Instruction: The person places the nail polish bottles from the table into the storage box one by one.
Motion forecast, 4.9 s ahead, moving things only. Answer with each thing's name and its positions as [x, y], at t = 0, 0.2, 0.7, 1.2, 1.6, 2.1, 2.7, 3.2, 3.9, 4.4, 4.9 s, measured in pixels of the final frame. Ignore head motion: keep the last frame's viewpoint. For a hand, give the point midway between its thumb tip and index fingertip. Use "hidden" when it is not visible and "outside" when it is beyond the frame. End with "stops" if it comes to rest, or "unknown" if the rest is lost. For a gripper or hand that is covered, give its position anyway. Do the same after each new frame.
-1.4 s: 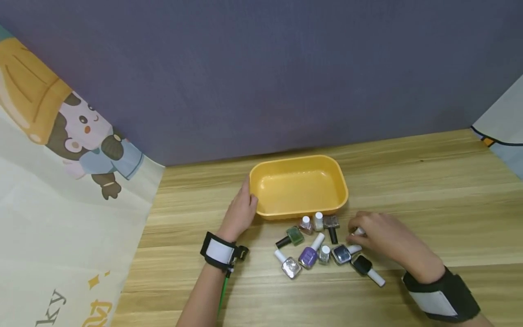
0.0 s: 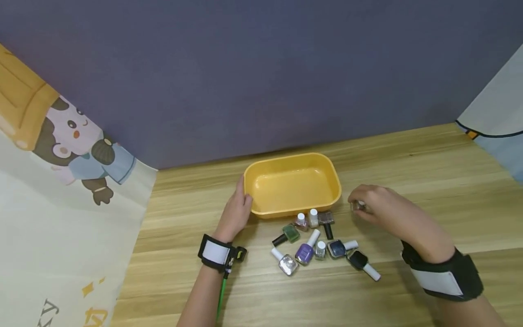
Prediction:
bronze glitter nail polish bottle with white cap: [357, 206] [353, 203] [343, 198] [325, 191] [322, 189] [321, 191] [320, 194] [320, 195] hidden hidden [319, 191]
right hand: [356, 209] [350, 205] [341, 202] [324, 198] [321, 195] [324, 197] [326, 198] [325, 199] [316, 200] [314, 214] [313, 222]

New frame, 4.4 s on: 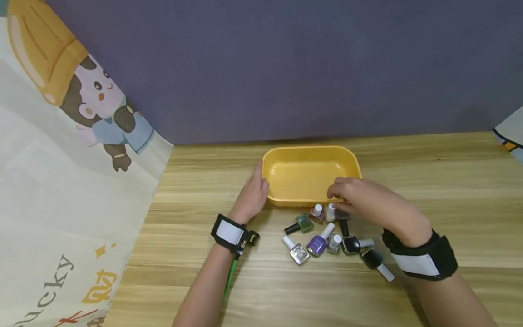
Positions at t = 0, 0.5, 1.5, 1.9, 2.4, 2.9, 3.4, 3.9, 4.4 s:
pale cream nail polish bottle with white cap: [330, 213] [330, 213] [328, 215] [328, 217] [328, 217] [330, 211] [335, 208] [337, 205] [337, 194]
right hand: [335, 208] [332, 216] [331, 216] [331, 216] [332, 220] [336, 213] [341, 208] [343, 205] [347, 195]

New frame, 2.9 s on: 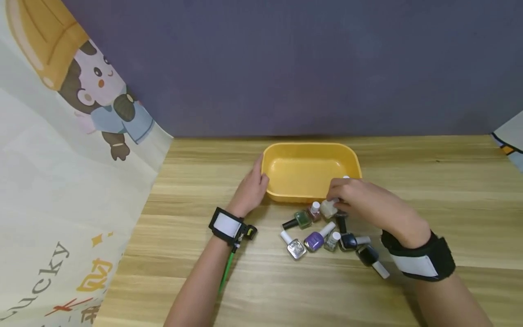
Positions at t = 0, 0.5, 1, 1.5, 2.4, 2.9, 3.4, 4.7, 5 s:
pale cream nail polish bottle with white cap: [329, 208] [336, 205] [338, 202] [339, 191] [341, 185] [340, 186] [337, 187] hidden hidden
right hand: [335, 210] [341, 205] [344, 202] [347, 192] [347, 185] [342, 187] [339, 189] [325, 197] [318, 207]

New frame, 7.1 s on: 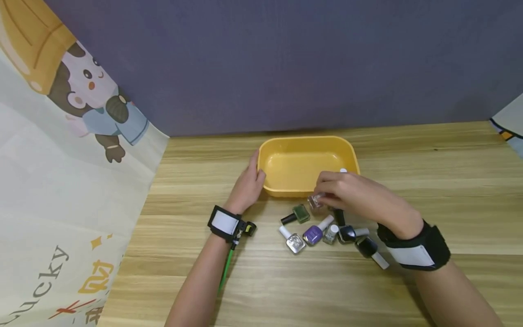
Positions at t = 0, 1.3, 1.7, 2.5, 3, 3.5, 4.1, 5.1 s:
pink glitter nail polish bottle with white cap: [316, 202] [326, 176] [326, 177] [324, 181] stops
right hand: [320, 204] [335, 179] [334, 177] [330, 181] [328, 183] [326, 179] [308, 195] [288, 224]

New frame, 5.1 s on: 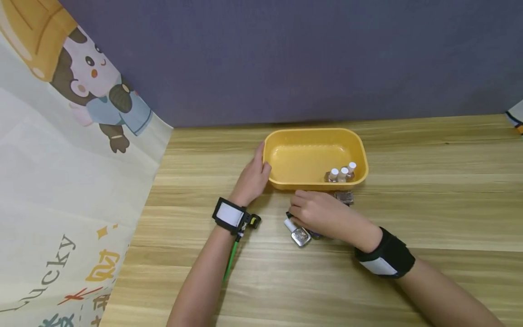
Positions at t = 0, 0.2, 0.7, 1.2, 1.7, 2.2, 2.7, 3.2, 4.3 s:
silver glitter nail polish bottle with white cap: [299, 234] [299, 234] [294, 233] [295, 237] [298, 240] [303, 241] [306, 244] [302, 233] [312, 188]
right hand: [295, 218] [293, 224] [293, 236] [298, 240] [303, 246] [309, 246] [308, 244] [306, 232] [318, 190]

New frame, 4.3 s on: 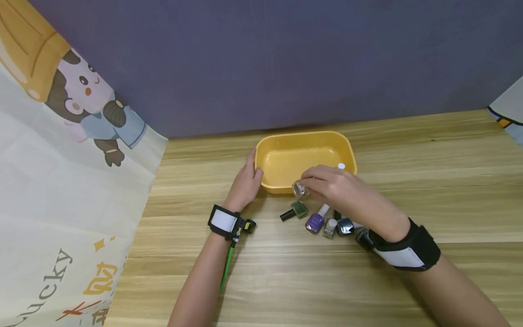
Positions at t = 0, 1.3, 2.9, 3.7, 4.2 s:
silver glitter nail polish bottle with white cap: [301, 190] [312, 176] stops
right hand: [306, 191] [317, 177] [314, 181] [295, 202] unknown

